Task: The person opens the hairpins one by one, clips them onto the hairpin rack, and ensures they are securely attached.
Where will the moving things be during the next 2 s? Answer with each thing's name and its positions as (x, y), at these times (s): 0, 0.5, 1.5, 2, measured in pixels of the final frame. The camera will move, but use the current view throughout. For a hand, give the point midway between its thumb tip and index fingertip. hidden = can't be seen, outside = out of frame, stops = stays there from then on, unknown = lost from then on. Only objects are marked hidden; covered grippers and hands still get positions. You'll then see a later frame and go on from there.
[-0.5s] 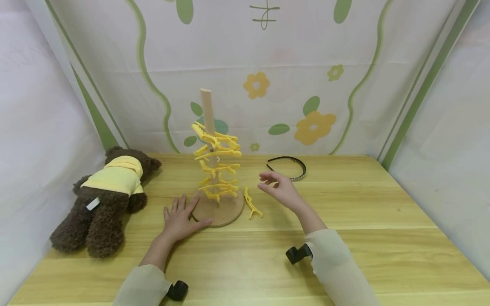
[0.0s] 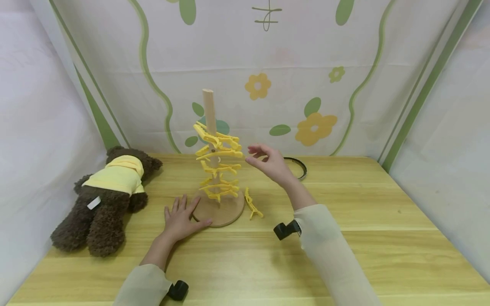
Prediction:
right hand: (246, 153) (234, 142) (231, 137) (228, 136)

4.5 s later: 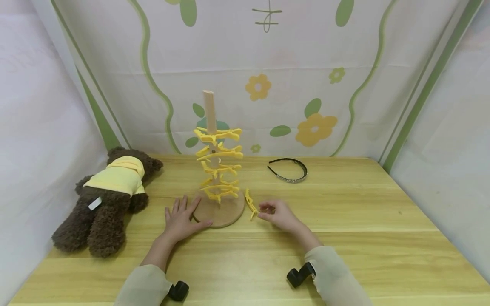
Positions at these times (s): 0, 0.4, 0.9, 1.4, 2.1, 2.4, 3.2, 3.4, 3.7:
yellow hair clip: (252, 205) (253, 205) (258, 202) (261, 202) (264, 200) (268, 195) (281, 143) (271, 127) (251, 118)
right hand: (258, 211) (259, 215) (271, 208) (269, 211) (277, 202) (282, 194) (298, 144) (290, 128) (273, 118)

